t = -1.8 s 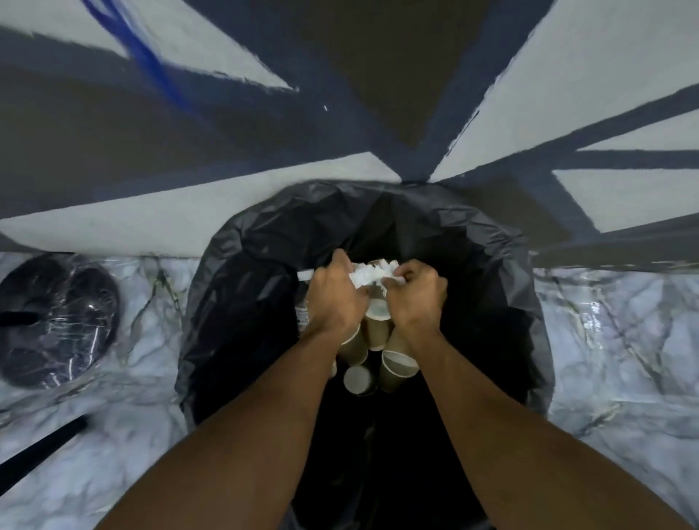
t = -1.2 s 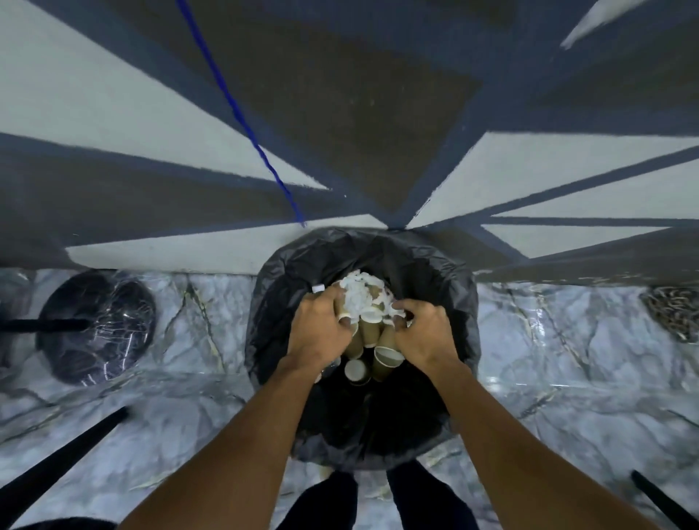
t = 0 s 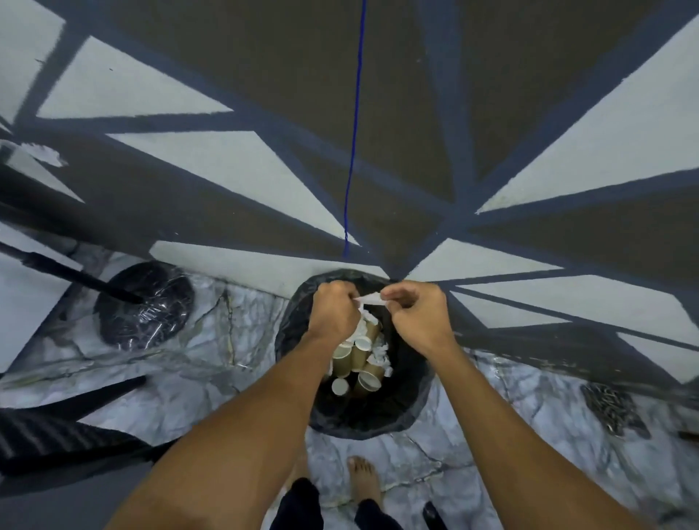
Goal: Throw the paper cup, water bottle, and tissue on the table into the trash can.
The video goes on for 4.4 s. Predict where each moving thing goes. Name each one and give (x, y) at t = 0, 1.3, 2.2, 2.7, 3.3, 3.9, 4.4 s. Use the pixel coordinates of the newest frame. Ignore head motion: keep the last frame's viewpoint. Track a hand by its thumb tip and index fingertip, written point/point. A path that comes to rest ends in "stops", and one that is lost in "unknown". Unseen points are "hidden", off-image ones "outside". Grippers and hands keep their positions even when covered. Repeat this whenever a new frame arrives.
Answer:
left hand: (352, 305)/(359, 305) (309, 330)/(308, 303) outside unknown
right hand: (394, 305)/(381, 296) (385, 328)/(374, 310) outside unknown

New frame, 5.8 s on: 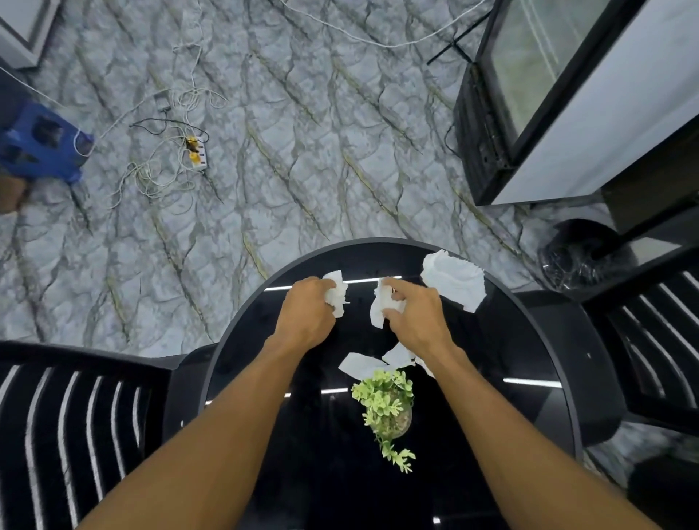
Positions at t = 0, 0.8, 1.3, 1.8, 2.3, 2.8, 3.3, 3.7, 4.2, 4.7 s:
large white tissue: (454, 280) (454, 280) (475, 289) (480, 301) (574, 398) outside outside outside outside outside
torn white tissue: (402, 356) (428, 339) (469, 344) (508, 342) (647, 470) outside outside outside outside outside
flat white tissue piece: (362, 366) (377, 331) hidden hidden hidden hidden hidden hidden hidden hidden
left hand: (321, 306)/(332, 287) (346, 341)/(359, 340) (451, 288)/(466, 271) (459, 304)/(474, 288) (553, 422)/(568, 385) outside outside outside outside outside
right hand: (392, 310)/(383, 286) (446, 352)/(436, 338) (491, 369)/(488, 378) (520, 363)/(509, 354) (646, 482)/(650, 469) outside outside outside outside outside

